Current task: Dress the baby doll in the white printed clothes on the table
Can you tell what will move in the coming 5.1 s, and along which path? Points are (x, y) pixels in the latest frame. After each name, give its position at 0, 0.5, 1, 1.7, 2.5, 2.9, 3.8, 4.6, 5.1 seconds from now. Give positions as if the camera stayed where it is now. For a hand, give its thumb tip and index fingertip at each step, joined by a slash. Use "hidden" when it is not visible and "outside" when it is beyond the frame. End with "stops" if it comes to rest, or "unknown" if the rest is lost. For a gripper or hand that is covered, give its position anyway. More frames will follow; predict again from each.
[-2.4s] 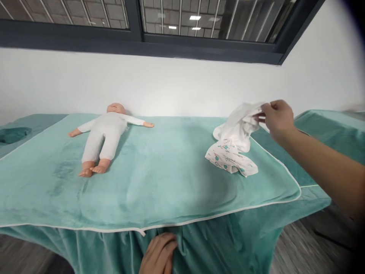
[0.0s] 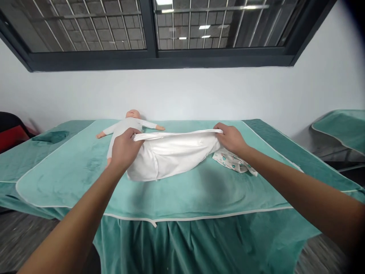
white printed baby shirt: (171, 154) (180, 165) (179, 161) (181, 154) (180, 152) (180, 155) (179, 153) (182, 151) (182, 152)
left hand: (143, 137)/(141, 134) (158, 147)/(157, 143) (166, 148)/(164, 143) (173, 140)/(167, 137) (176, 145)/(172, 140) (178, 144)/(178, 139) (176, 142)/(172, 138) (176, 147)/(172, 142) (176, 147)/(173, 143)
right hand: (219, 133)/(213, 132) (202, 147)/(197, 144) (190, 148)/(188, 141) (188, 140)/(189, 138) (182, 147)/(186, 141) (181, 141)/(184, 136) (180, 142)/(184, 137) (219, 144)/(219, 140) (217, 141)/(219, 142)

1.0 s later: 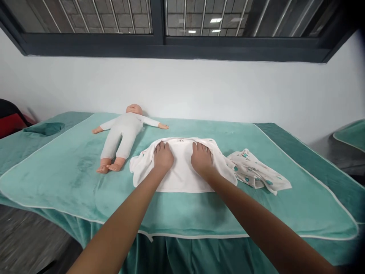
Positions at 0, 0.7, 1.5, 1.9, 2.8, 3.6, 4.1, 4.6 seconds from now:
white printed baby shirt: (182, 166) (185, 157) (184, 156) (183, 158) (182, 156) (186, 155) stops
left hand: (168, 151)/(167, 144) (177, 142)/(170, 138) (180, 147)/(175, 141) (182, 147)/(182, 140) (180, 144)/(176, 138) (180, 150)/(175, 143) stops
right hand: (196, 152)/(194, 144) (194, 143)/(194, 140) (187, 150)/(191, 143) (185, 143)/(189, 137) (184, 144)/(189, 138) (230, 151)/(229, 146) (227, 146)/(230, 147) (234, 138)/(235, 137)

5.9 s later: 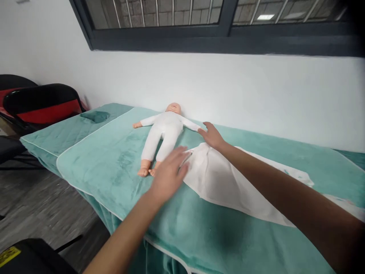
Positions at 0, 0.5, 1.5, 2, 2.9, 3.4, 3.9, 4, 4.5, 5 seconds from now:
baby doll: (167, 128) (166, 129) (260, 176) (253, 178) (242, 176) (239, 176) (250, 176) (252, 173) (253, 168) (270, 178)
white printed baby shirt: (231, 181) (231, 181) (231, 181) (231, 181) (199, 173) (204, 176) (209, 171) (208, 171) (266, 195) (216, 172)
left hand: (187, 164)/(190, 153) (157, 132)/(159, 131) (256, 190)/(243, 169) (247, 179)/(241, 173) (195, 148)/(191, 151) (219, 147)/(218, 148) (234, 146)/(226, 145) (233, 148)/(228, 149) (236, 139)/(232, 143) (285, 153)/(280, 158)
right hand: (199, 128)/(202, 122) (171, 111)/(177, 113) unknown

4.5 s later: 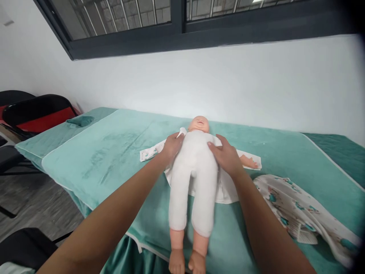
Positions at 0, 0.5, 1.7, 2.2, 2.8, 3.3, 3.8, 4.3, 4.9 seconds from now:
baby doll: (196, 158) (195, 165) (194, 160) (191, 159) (197, 160) (183, 159) (184, 152) (185, 160) (185, 160)
white printed baby shirt: (224, 183) (181, 166) (179, 157) (178, 156) (224, 175) (216, 167) (230, 165) (197, 150) (192, 153)
left hand: (185, 133)/(185, 137) (206, 142)/(206, 147) (141, 145)/(143, 135) (139, 147)/(139, 137) (223, 145)/(224, 136) (204, 138)/(210, 137) (210, 145)/(215, 137) (193, 128)/(196, 128) (188, 138)/(194, 132)
right hand: (210, 143)/(216, 136) (206, 146)/(208, 140) (238, 146)/(240, 147) (256, 149)/(259, 143) (239, 138)/(235, 134) (236, 145)/(242, 151) (240, 138)/(233, 138) (207, 169)/(199, 150) (203, 174)/(195, 165)

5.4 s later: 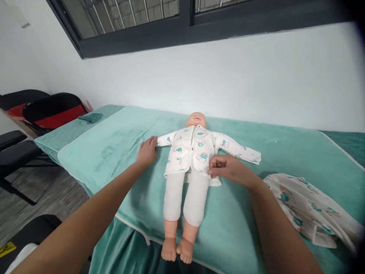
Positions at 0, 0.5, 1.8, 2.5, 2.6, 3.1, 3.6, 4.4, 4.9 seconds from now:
baby doll: (192, 156) (192, 156) (192, 156) (194, 148) (195, 145) stops
white printed baby shirt: (192, 150) (190, 150) (191, 150) (197, 143) (198, 141) (197, 139) (197, 139) (193, 142) (189, 144)
left hand: (157, 145)/(159, 138) (147, 141)/(148, 129) (153, 143)/(156, 139) (180, 138)/(183, 142) (181, 135)/(184, 139) (172, 136)/(172, 135) (168, 142)/(167, 138) (170, 160)/(170, 153) (173, 166)/(173, 163)
right hand: (207, 171)/(212, 173) (201, 179)/(208, 183) (222, 160)/(220, 162) (215, 141)/(218, 143) (216, 138)/(218, 140) (236, 134)/(230, 136) (250, 145)/(256, 141) (216, 174)/(218, 162) (332, 235)/(343, 223)

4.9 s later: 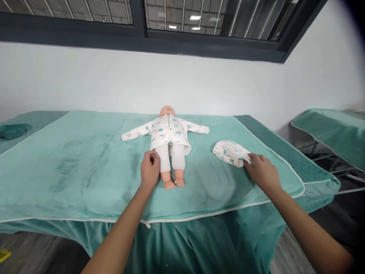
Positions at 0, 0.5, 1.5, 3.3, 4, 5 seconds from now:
white printed baby pants: (233, 154) (235, 154) (214, 159) (159, 210) (176, 210) (175, 189)
left hand: (157, 155)/(156, 153) (182, 189)/(182, 174) (184, 159)/(181, 143) (164, 165)/(173, 153) (164, 184)/(173, 156) (186, 166)/(186, 163)
right hand: (244, 162)/(247, 155) (227, 160)/(232, 159) (212, 141)/(207, 136) (168, 86)/(166, 114) unknown

